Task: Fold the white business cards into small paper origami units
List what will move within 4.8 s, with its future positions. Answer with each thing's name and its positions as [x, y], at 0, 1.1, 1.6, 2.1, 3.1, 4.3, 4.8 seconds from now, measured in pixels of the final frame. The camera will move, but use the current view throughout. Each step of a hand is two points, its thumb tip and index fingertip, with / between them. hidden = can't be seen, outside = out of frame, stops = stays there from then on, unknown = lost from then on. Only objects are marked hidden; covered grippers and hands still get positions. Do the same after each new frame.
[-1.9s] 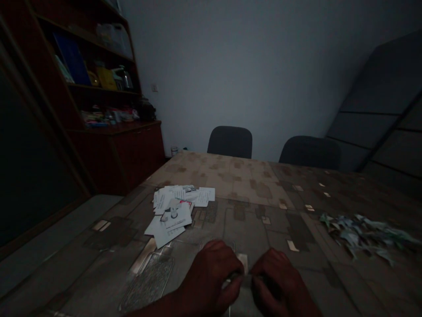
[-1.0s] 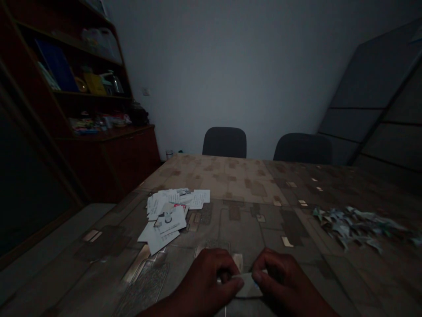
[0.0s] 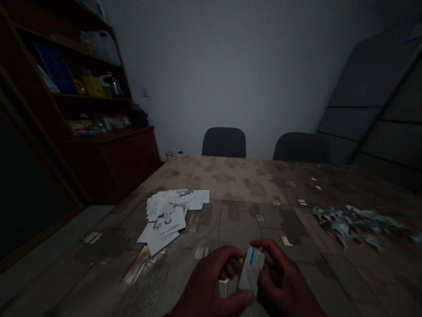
folded white business card with blue print: [251, 271] [253, 290] [253, 294] [249, 288] [243, 282] stops
left hand: [246, 298]/[245, 260] [231, 284]/[241, 284] [236, 290]/[233, 302] [236, 291]/[233, 291] outside/[247, 309] outside/[254, 314] [247, 312]/[250, 301]
right hand: [256, 271]/[250, 249] [256, 266]/[251, 274] [279, 302]/[255, 294] [256, 282]/[262, 295] [255, 273]/[259, 284] [255, 272]/[256, 282] [261, 287]/[256, 288]

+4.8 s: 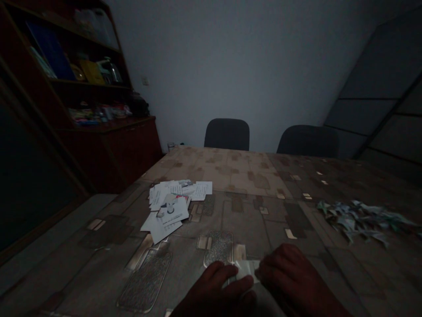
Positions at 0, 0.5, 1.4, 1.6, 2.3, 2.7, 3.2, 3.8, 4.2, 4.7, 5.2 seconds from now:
folded white business card with blue print: [247, 270] [249, 271] [248, 271] [248, 271] [249, 269] [249, 269] [249, 269] [248, 262] [254, 247] [246, 263] [246, 267]
left hand: [249, 300]/[252, 290] [243, 290]/[245, 289] [236, 292]/[238, 286] [234, 291]/[237, 286] [244, 286]/[245, 254] [241, 281]/[246, 283] [232, 282]/[237, 285] [226, 280]/[232, 261] [238, 254]/[242, 257] [238, 264]/[243, 268] [239, 272]/[243, 275]
right hand: [265, 277]/[259, 278] [273, 287]/[260, 288] [266, 288]/[253, 284] [267, 286]/[257, 286] [264, 278]/[259, 266] [260, 279]/[253, 284] [268, 272]/[264, 268] [263, 269]/[257, 266] [269, 253]/[266, 250] [253, 266]/[251, 271] [251, 270]/[253, 277]

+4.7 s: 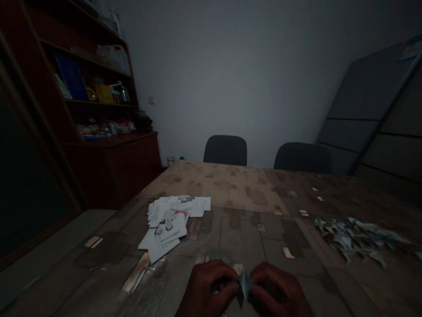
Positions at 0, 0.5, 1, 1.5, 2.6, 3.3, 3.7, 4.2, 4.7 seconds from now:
folded white business card with blue print: [244, 284] [244, 289] [244, 290] [243, 291] [246, 299] [241, 295] [244, 295] [248, 303] [241, 298]
left hand: [236, 285]/[241, 289] [238, 294]/[241, 298] [239, 311]/[246, 299] [238, 296]/[240, 300] [242, 297]/[239, 304] [238, 280]/[235, 286] [239, 289]/[237, 297] [241, 300]/[240, 303] [237, 284]/[235, 288]
right hand: [252, 287]/[250, 294] [250, 292]/[251, 300] [250, 288]/[254, 301] [248, 289]/[254, 299] [249, 286]/[252, 301] [253, 285]/[256, 296] [253, 283]/[254, 293] [252, 284]/[253, 298] [248, 290]/[256, 299]

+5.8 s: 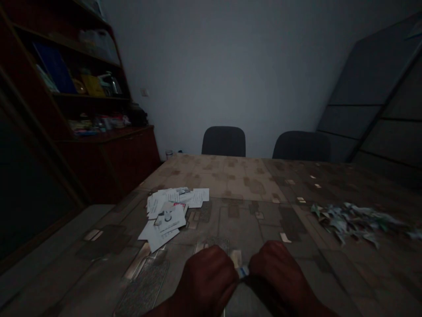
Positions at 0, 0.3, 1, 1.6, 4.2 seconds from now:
folded white business card with blue print: [243, 272] [242, 275] [252, 279] [251, 287] [248, 289]
left hand: [236, 276]/[235, 288] [238, 279]/[235, 292] [246, 289]/[243, 282] [245, 289]/[242, 300] [240, 291]/[237, 300]
right hand: [253, 274]/[251, 280] [253, 271]/[254, 274] [254, 266]/[253, 276] [259, 269]/[253, 278] outside/[256, 312]

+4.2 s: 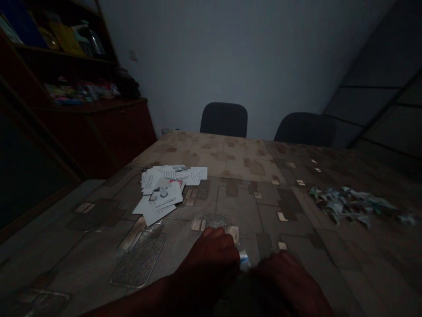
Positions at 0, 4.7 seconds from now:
right hand: [259, 286]/[250, 281] [266, 262]/[250, 252]

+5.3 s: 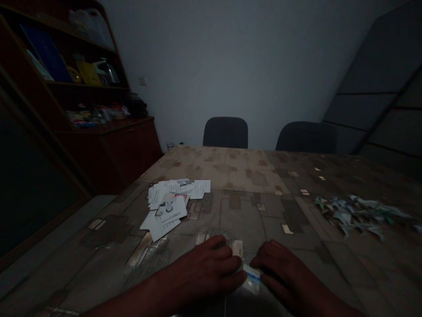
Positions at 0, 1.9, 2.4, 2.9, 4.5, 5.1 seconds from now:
folded white business card with blue print: [251, 278] [246, 291] [246, 292] [247, 293] [245, 290] [244, 291]
left hand: [238, 278]/[245, 276] [232, 309]/[231, 313] unknown
right hand: [262, 274]/[252, 274] [251, 299]/[256, 307] [258, 287]/[255, 295] [257, 286]/[255, 294] [254, 297]/[248, 301] [257, 290]/[250, 280]

